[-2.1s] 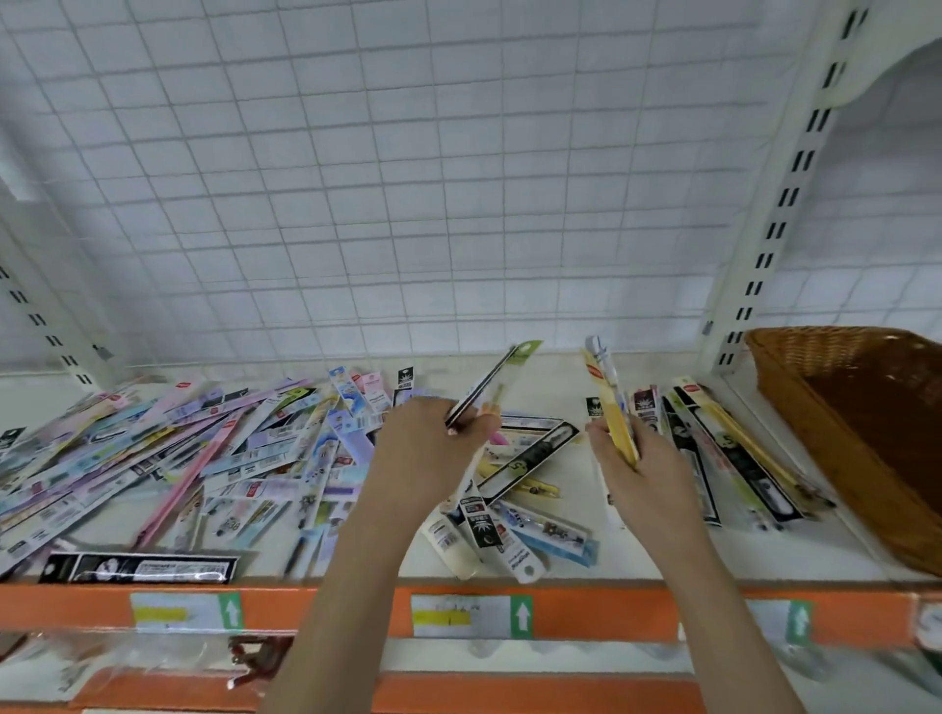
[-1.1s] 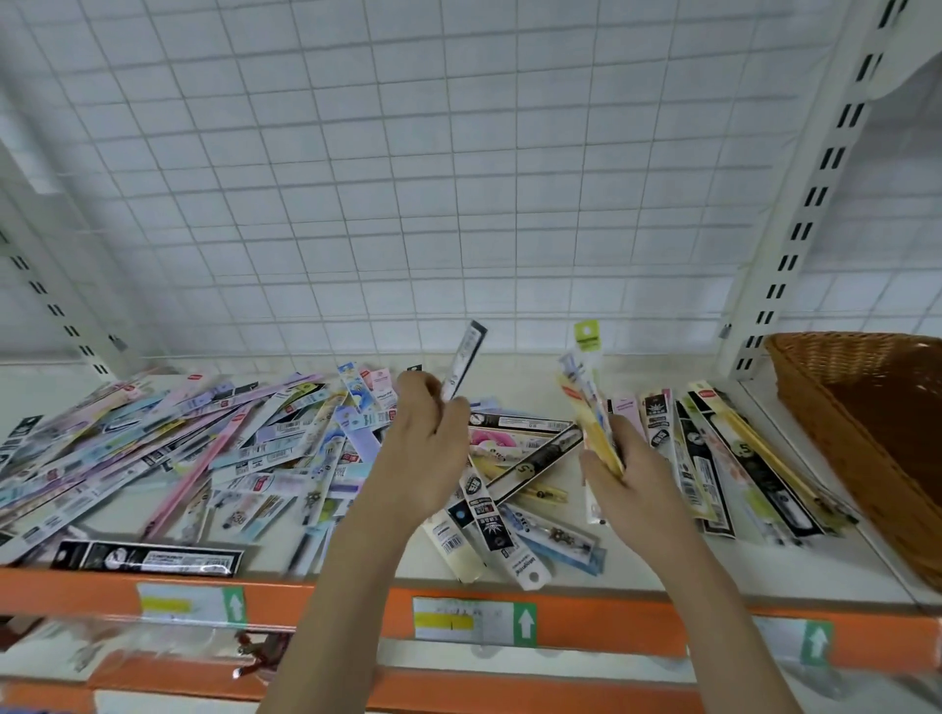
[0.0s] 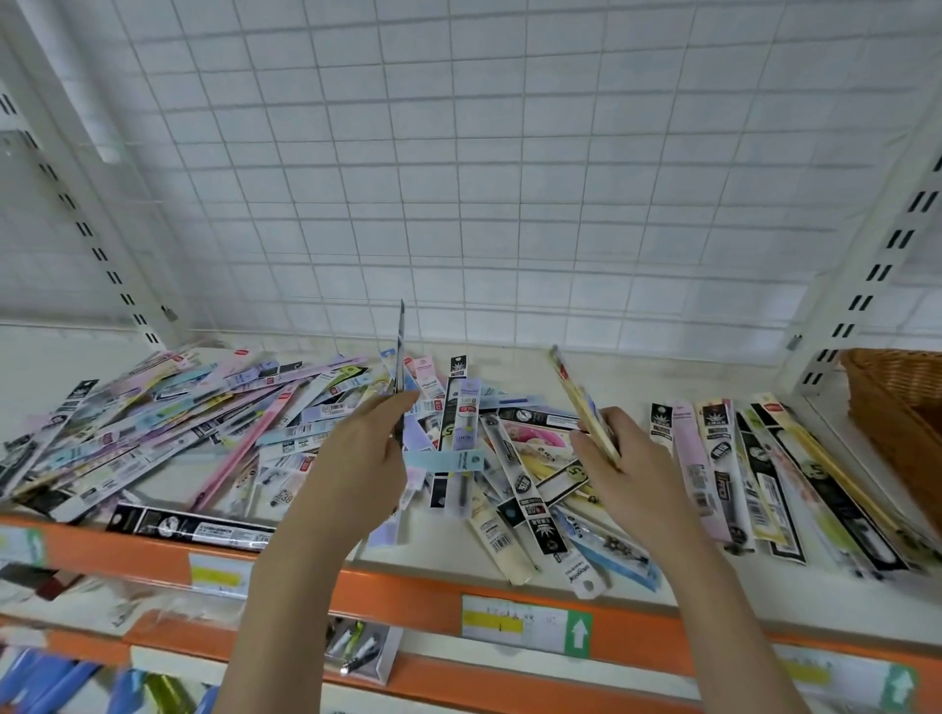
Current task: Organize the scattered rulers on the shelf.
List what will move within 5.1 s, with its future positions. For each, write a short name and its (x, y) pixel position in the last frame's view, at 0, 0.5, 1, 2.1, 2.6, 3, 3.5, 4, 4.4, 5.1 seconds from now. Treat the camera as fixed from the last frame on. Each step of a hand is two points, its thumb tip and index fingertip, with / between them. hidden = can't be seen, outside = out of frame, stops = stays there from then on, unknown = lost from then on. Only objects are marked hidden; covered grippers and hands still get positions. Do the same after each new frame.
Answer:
bundle of yellow and pastel packets: (587, 412) (514, 406) (453, 399) (488, 410) (468, 386) (469, 364) (475, 342) (530, 297) (539, 309) (471, 353)
bundle of black and blue packets: (400, 361) (338, 383) (302, 385) (321, 394) (304, 389) (320, 376) (322, 398) (394, 435) (402, 411) (299, 353)
light blue barcode packet: (442, 461) (442, 461) (442, 461) (442, 461) (442, 461) (442, 461) (442, 461) (448, 483) (447, 431) (329, 353)
left hand: (378, 425)/(413, 371) (311, 415)/(326, 365) (314, 395)/(269, 421) (322, 412)/(301, 431) (302, 410)/(307, 407) (318, 389)/(312, 421) (326, 404)/(305, 435) (407, 463)/(382, 463) (406, 425)/(386, 436) (284, 383)/(279, 401)
right hand: (572, 434)/(576, 441) (509, 422)/(512, 439) (454, 419)/(455, 437) (489, 423)/(501, 442) (467, 418)/(481, 430) (455, 396)/(487, 411) (478, 380)/(482, 394) (510, 320)/(489, 339) (498, 327)/(514, 379) (466, 370)/(481, 396)

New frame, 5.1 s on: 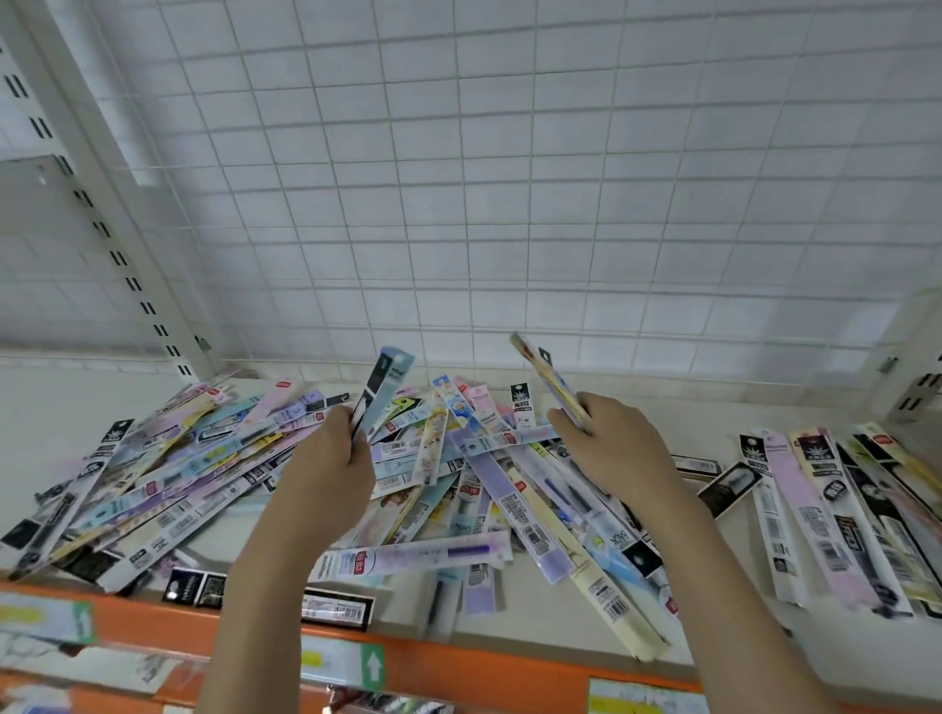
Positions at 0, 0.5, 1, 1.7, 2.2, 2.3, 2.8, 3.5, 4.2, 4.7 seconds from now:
bundle of yellow and pastel packets: (559, 389) (521, 418) (548, 361) (553, 415) (482, 453) (476, 453) (553, 409) (606, 420) (566, 446) (592, 424)
bundle of black and blue packets: (374, 395) (346, 447) (430, 517) (347, 443) (308, 440) (301, 440) (339, 429) (432, 397) (422, 387) (453, 372)
pale lilac packet: (412, 556) (412, 556) (448, 555) (383, 521) (322, 462) (316, 455) hidden hidden hidden hidden
left hand: (356, 428)/(357, 450) (367, 470)/(341, 481) (435, 566)/(417, 554) (357, 463)/(388, 474) (329, 458)/(315, 432) (316, 457)/(295, 411) (344, 439)/(327, 488) (446, 418)/(409, 436) (402, 418)/(400, 430) (453, 400)/(437, 412)
right hand: (552, 407)/(576, 438) (555, 439)/(539, 432) (559, 378)/(571, 390) (555, 439)/(568, 442) (478, 493)/(523, 495) (488, 489)/(522, 496) (554, 441)/(579, 451) (594, 442)/(628, 476) (556, 495)/(602, 494) (586, 459)/(612, 475)

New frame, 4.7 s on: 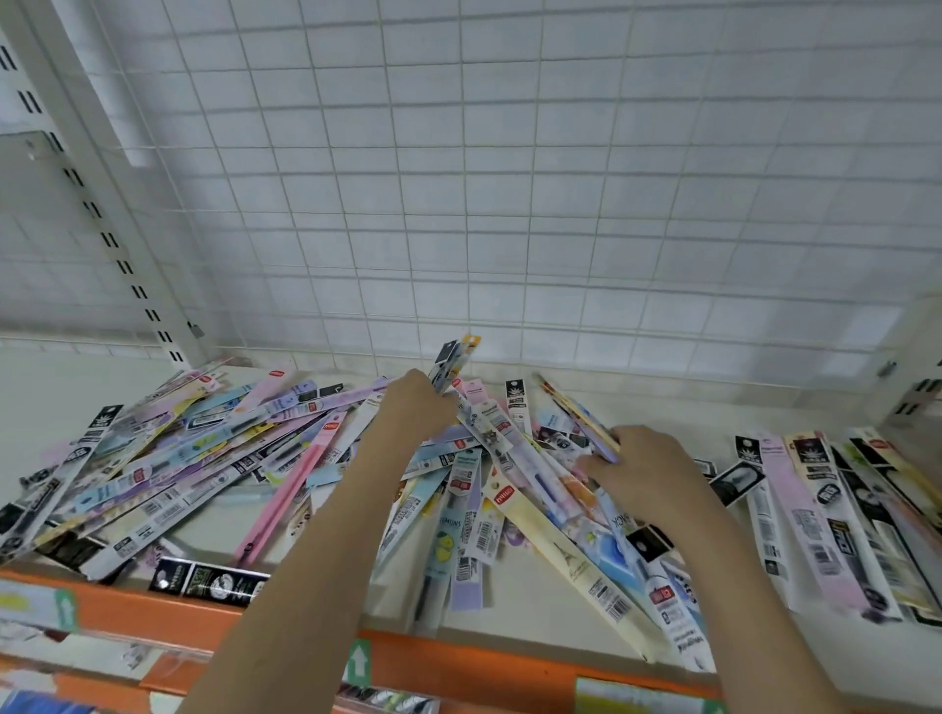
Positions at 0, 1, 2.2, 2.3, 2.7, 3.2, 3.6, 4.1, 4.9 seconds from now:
bundle of yellow and pastel packets: (586, 421) (507, 414) (555, 284) (555, 288) (655, 393) (617, 518) (637, 456) (664, 444) (662, 473)
bundle of black and blue packets: (447, 365) (409, 348) (398, 380) (398, 386) (443, 430) (537, 474) (496, 480) (502, 472) (558, 490)
cream-yellow packet with red logo: (574, 562) (574, 562) (574, 562) (574, 562) (574, 562) (574, 562) (574, 562) (574, 562) (578, 594)
left hand: (446, 394)/(430, 406) (407, 392)/(395, 396) (414, 404)/(395, 433) (410, 409)/(386, 441) (454, 454)/(432, 479) (532, 492)/(507, 516) (490, 499)/(467, 527) (510, 489)/(477, 524) (540, 526)/(521, 553)
right hand: (579, 456)/(605, 473) (513, 447)/(548, 450) (539, 317)/(539, 329) (538, 326)/(528, 322) (628, 409)/(638, 421) (590, 553)/(622, 550) (626, 485)/(629, 496) (628, 462)/(656, 495) (663, 528)/(673, 519)

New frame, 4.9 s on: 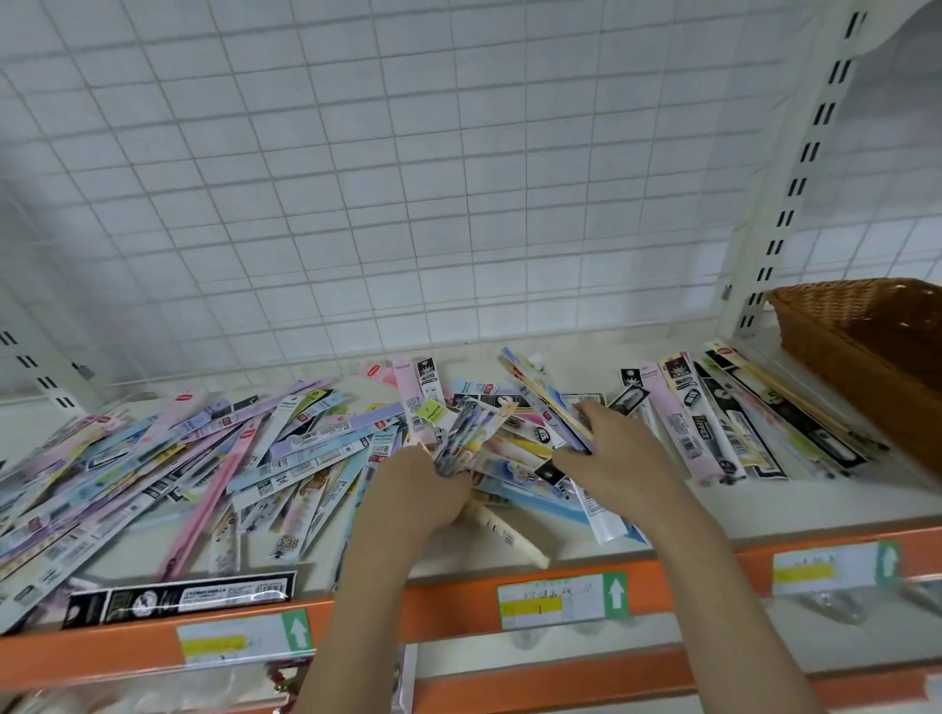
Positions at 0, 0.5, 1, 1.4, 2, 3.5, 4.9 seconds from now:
bundle of yellow and pastel packets: (551, 403) (520, 400) (492, 429) (485, 423) (469, 369) (567, 409) (711, 368)
bundle of black and blue packets: (467, 439) (323, 405) (288, 408) (303, 405) (280, 406) (407, 453) (527, 385)
cream-yellow packet with red logo: (500, 527) (368, 458) (323, 450) (337, 451) (294, 434) hidden hidden
bright blue packet: (533, 501) (533, 501) (517, 492) (497, 466) (465, 422) (518, 412) hidden
left hand: (457, 474)/(441, 501) (346, 426)/(357, 440) (315, 408)/(314, 442) (328, 406)/(321, 451) (314, 414)/(307, 450) (460, 473)/(461, 465) (555, 410)/(537, 418)
right hand: (557, 448)/(566, 441) (526, 429)/(545, 448) (486, 495)/(523, 464) (498, 461)/(534, 456) (480, 397)/(495, 414) (529, 463)/(542, 439) (700, 399)/(718, 373)

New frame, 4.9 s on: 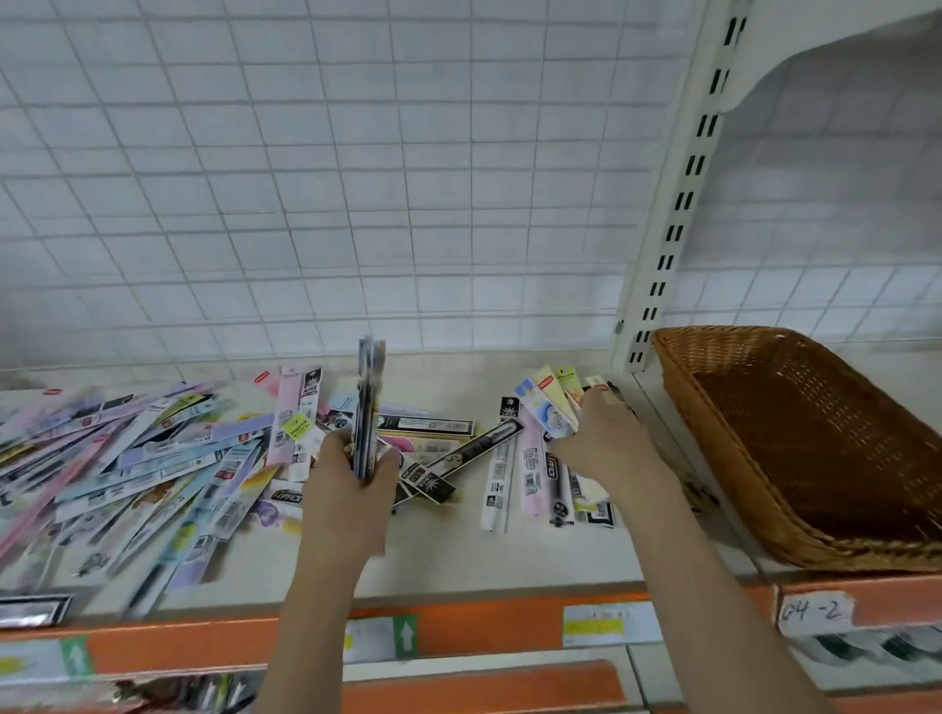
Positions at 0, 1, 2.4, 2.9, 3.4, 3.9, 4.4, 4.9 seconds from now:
bundle of yellow and pastel packets: (562, 409) (584, 447) stops
bundle of black and blue packets: (367, 415) (510, 434) hidden hidden hidden hidden (535, 417) (535, 417)
bunch of black-topped and yellow packets: hidden hidden (458, 451) (458, 359) (461, 352) (424, 383) (384, 402) (393, 400)
black-and-white leaf-logo packet: hidden hidden (391, 441) (407, 450) (425, 454) (284, 343) (197, 378) (208, 387)
long black packet with window: (471, 450) (524, 447) (555, 433) stops
left hand: (392, 443)/(373, 449) (512, 408)/(488, 432) (313, 420)/(324, 427) (336, 418)/(341, 402) (410, 446)/(407, 437) (271, 354)/(280, 343) (183, 396)/(194, 388) (196, 405)/(208, 395)
right hand: (557, 437)/(582, 411) (591, 406)/(593, 417) (484, 433)/(456, 427) (467, 370)/(458, 359) (469, 365)/(464, 356) (422, 387)/(430, 371) (395, 403)/(404, 403) (379, 430)/(414, 405)

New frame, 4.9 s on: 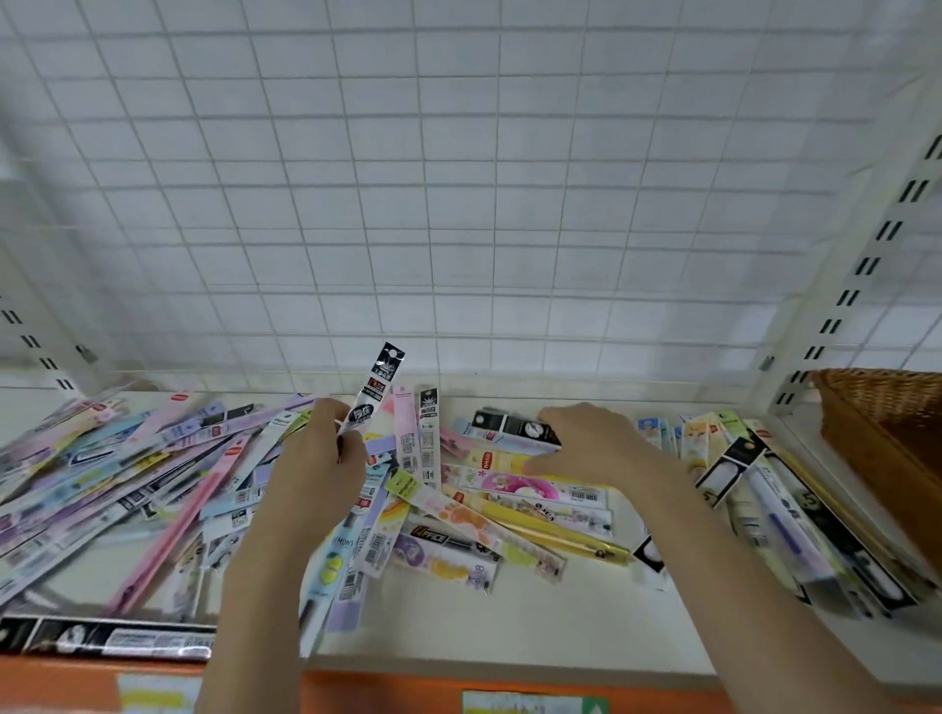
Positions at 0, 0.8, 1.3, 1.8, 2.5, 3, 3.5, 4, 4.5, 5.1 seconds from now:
bunch of black-topped and yellow packets: (527, 431) (510, 418) (467, 424) (470, 427) (493, 447) (533, 431) (575, 435) (524, 437) (480, 460) (473, 456)
black-and-white leaf-logo packet: (361, 412) (311, 428) (307, 431) (281, 452) (250, 465) (355, 420) (430, 397) (374, 392) (292, 430) (293, 416)
left hand: (345, 429)/(356, 420) (298, 444)/(302, 425) (290, 446)/(296, 427) (304, 453)/(277, 438) (267, 473)/(243, 487) (352, 431)/(327, 452) (452, 440)/(409, 425) (361, 425)/(350, 430) (290, 444)/(298, 469) (302, 429)/(302, 459)
right hand: (516, 465)/(545, 438) (517, 440)/(540, 437) (468, 449)/(480, 438) (488, 458)/(487, 449) (483, 478)/(500, 475) (523, 443)/(547, 463) (557, 463)/(577, 464) (510, 456)/(531, 473) (477, 501)/(510, 488) (470, 510)/(506, 486)

